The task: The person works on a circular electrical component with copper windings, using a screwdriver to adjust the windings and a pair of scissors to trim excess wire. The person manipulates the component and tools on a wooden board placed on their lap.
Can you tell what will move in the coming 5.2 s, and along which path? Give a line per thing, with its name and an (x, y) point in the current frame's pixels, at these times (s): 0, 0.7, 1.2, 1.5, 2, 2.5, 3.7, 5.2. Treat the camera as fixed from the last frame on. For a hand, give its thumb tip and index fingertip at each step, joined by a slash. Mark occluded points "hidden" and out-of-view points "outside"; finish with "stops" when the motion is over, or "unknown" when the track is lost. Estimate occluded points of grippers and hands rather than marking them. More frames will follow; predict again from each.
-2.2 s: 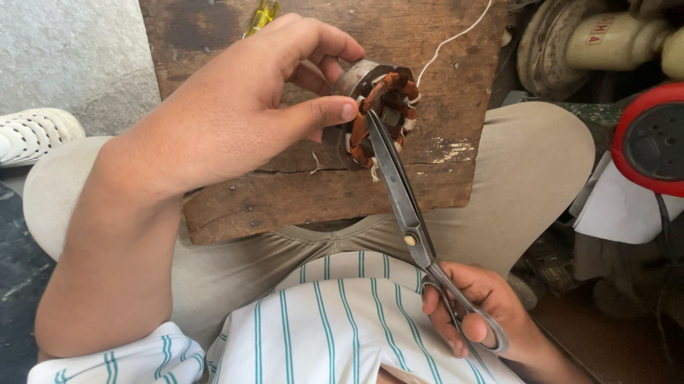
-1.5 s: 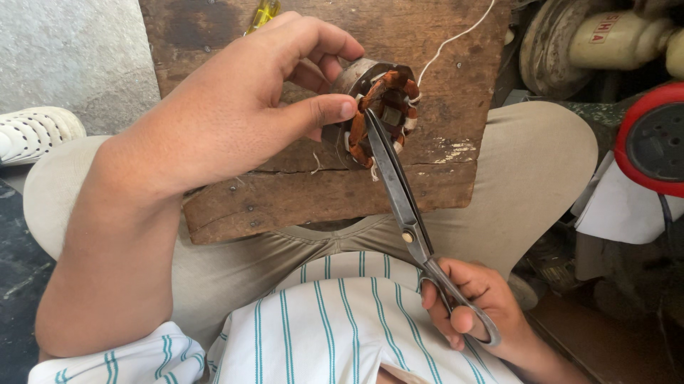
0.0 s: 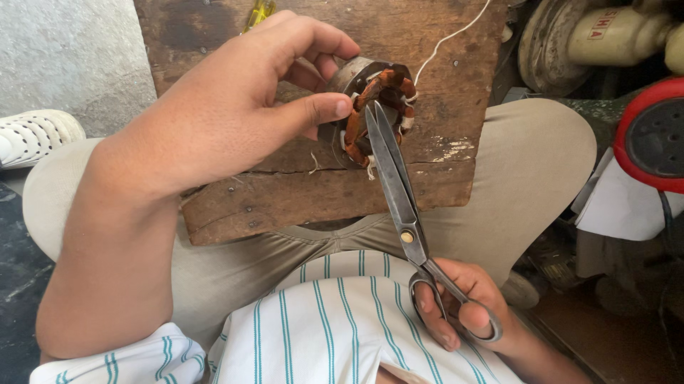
large metal scissors: (406, 229) (403, 229) (403, 224) (403, 220) (399, 214) (402, 212) (399, 214) (398, 224)
right hand: (485, 307)/(430, 303) (472, 307)/(426, 301) (461, 306)/(424, 294) (451, 305)/(417, 286) (421, 303)/(408, 275) (421, 302)/(410, 273) (416, 301)/(408, 272) (433, 312)/(410, 288)

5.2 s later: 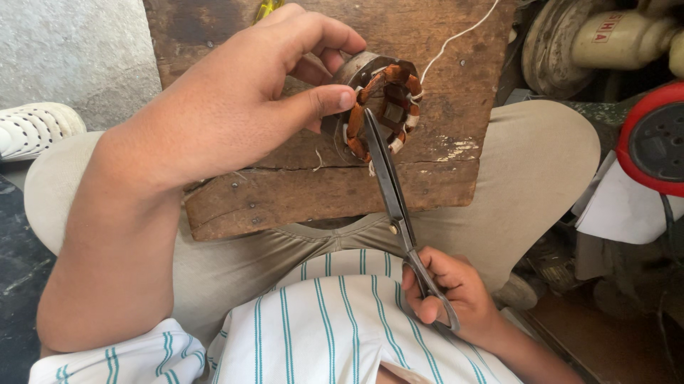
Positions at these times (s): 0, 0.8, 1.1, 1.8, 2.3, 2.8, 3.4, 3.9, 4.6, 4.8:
round motor stator with copper windings: (373, 108) (361, 98) (360, 99) (367, 99) (369, 100) (368, 99) (375, 109) stops
large metal scissors: (400, 222) (394, 216) (401, 216) (394, 210) (389, 199) (393, 197) (409, 206) (389, 183) outside outside
left hand: (350, 95)/(358, 48) (328, 70)/(337, 39) (339, 111)/(321, 74) (336, 77)/(323, 64) (338, 79)/(325, 70) (325, 81)/(325, 65) outside (309, 19)/outside (366, 81)/(356, 67) (539, 370)/(530, 339)
right hand: (434, 310)/(411, 286) (470, 284)/(420, 286) (479, 286)/(426, 287) (489, 257)/(432, 282) (483, 238)/(432, 275) (500, 234)/(445, 279) (511, 259)/(444, 287) (416, 268)/(412, 258) (480, 105)/(481, 94) (487, 66)/(489, 57)

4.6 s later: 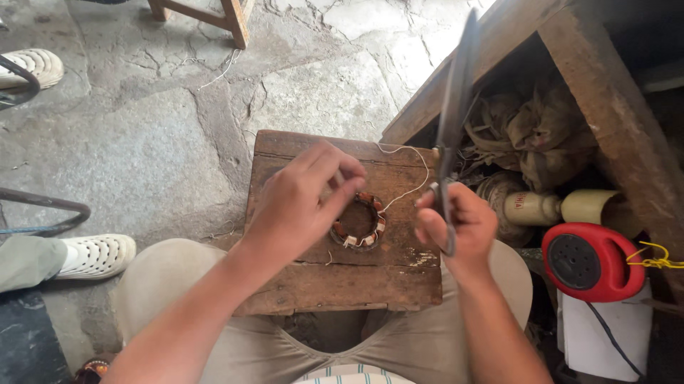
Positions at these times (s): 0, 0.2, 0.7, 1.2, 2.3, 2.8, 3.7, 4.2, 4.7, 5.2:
round motor stator with copper windings: (358, 220) (358, 220) (358, 220) (358, 220) (358, 220) (358, 220) (385, 207) (386, 203) (388, 201) (390, 206)
large metal scissors: (447, 149) (447, 137) (444, 159) (434, 161) (436, 160) (409, 188) (454, 143) (436, 163) (434, 172) (423, 175)
left hand: (362, 192)/(357, 187) (446, 312)/(446, 308) outside outside (531, 373)/(519, 356) (377, 171)/(366, 166) (363, 179)/(368, 169) (374, 183)/(370, 165) (377, 173)/(374, 162) (378, 179)/(384, 172)
right hand: (424, 213)/(425, 209) (426, 194)/(428, 191) (426, 216)/(428, 214) (419, 219)/(422, 216) (428, 219)/(432, 218) (432, 249)/(424, 255) (465, 191)/(453, 210) (447, 209)/(434, 219) (445, 219)/(433, 229) (437, 222)/(427, 230)

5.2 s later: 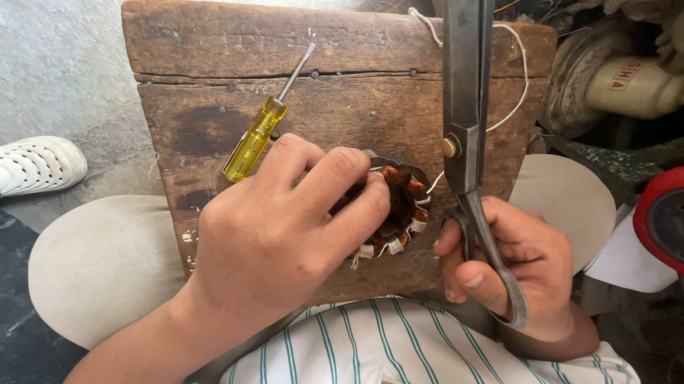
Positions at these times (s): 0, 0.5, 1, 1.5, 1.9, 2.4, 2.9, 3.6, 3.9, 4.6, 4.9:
round motor stator with copper windings: (389, 208) (389, 212) (398, 211) (395, 210) (395, 211) (398, 211) (396, 213) (393, 218) (386, 222) (370, 252) (361, 279)
large metal scissors: (463, 141) (454, 174) (416, 286) (412, 269) (419, 277) (418, 275) (415, 275) (477, 264) (545, 185) (504, 216) (462, 225)
left hand: (364, 197)/(375, 186) (374, 190)/(371, 176) (391, 195)/(393, 189) (394, 187)/(394, 177) (385, 182)/(385, 169) (385, 184)/(390, 170) (383, 182)/(388, 173) (385, 186)/(387, 172) (384, 200)/(372, 193) (354, 212)/(341, 220) (368, 246)/(372, 248)
right hand: (469, 267)/(449, 241) (525, 313)/(470, 278) (524, 345)/(457, 353) (510, 313)/(458, 341) (515, 313)/(467, 348) (514, 308)/(468, 344) (506, 314)/(456, 342) (567, 326)/(498, 341) (605, 294)/(517, 285) (490, 307)/(451, 274) (463, 295)/(429, 273)

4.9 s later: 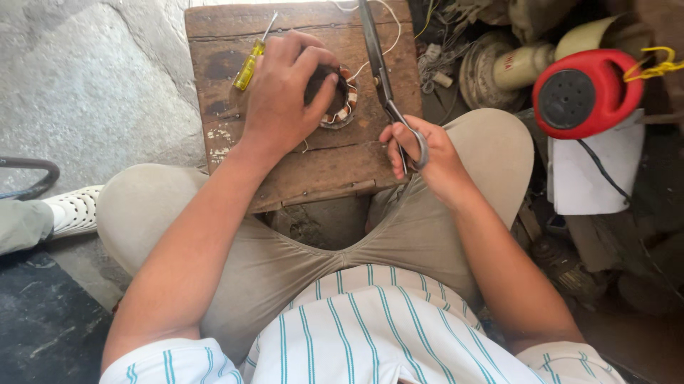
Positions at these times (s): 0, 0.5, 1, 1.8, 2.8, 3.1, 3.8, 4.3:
round motor stator with copper windings: (332, 98) (330, 90) (340, 80) (345, 78) (344, 83) (346, 67) (346, 67) (351, 51)
large metal scissors: (382, 81) (390, 113) (380, 134) (382, 136) (383, 143) (411, 156) outside outside
left hand: (332, 79)/(331, 65) (333, 61)/(330, 58) (343, 48)/(337, 47) (346, 43)/(339, 39) (337, 49)/(337, 42) outside/(267, 4) (352, 80)/(340, 26) (366, 80)/outside
right hand: (396, 124)/(384, 141) (418, 162)/(394, 177) (419, 174)/(394, 196) (412, 172)/(388, 197) (409, 191)/(390, 212) (447, 213)/(420, 224) outside/(419, 23) outside/(387, 16)

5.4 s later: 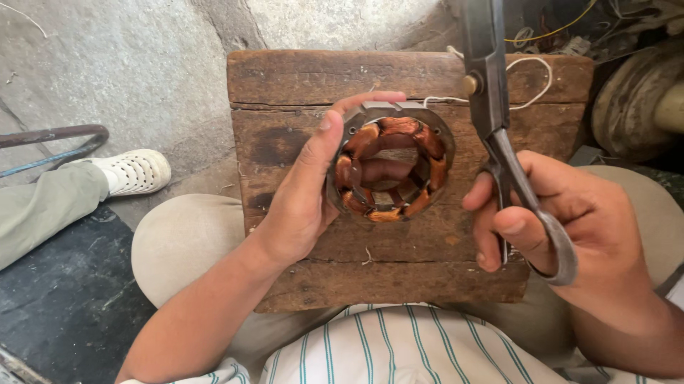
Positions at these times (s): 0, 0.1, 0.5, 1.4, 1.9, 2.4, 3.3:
round motor stator with copper windings: (391, 163) (392, 163) (385, 158) (384, 151) (383, 154) (385, 155) (383, 147)
large metal scissors: (485, 85) (498, 79) (541, 239) (419, 221) (410, 254) (401, 251) (401, 251)
left hand: (329, 115)/(396, 101) (332, 114)/(398, 99) (335, 102)/(394, 94) (319, 107)/(385, 95) (320, 111)/(392, 97) (323, 107)/(392, 90) (331, 91)/(390, 84)
right hand: (508, 220)/(480, 207) (538, 242)/(492, 223) (587, 339)/(537, 345) (505, 312)/(476, 265) (511, 266)/(470, 233) (481, 304)/(463, 278) outside/(509, 380)

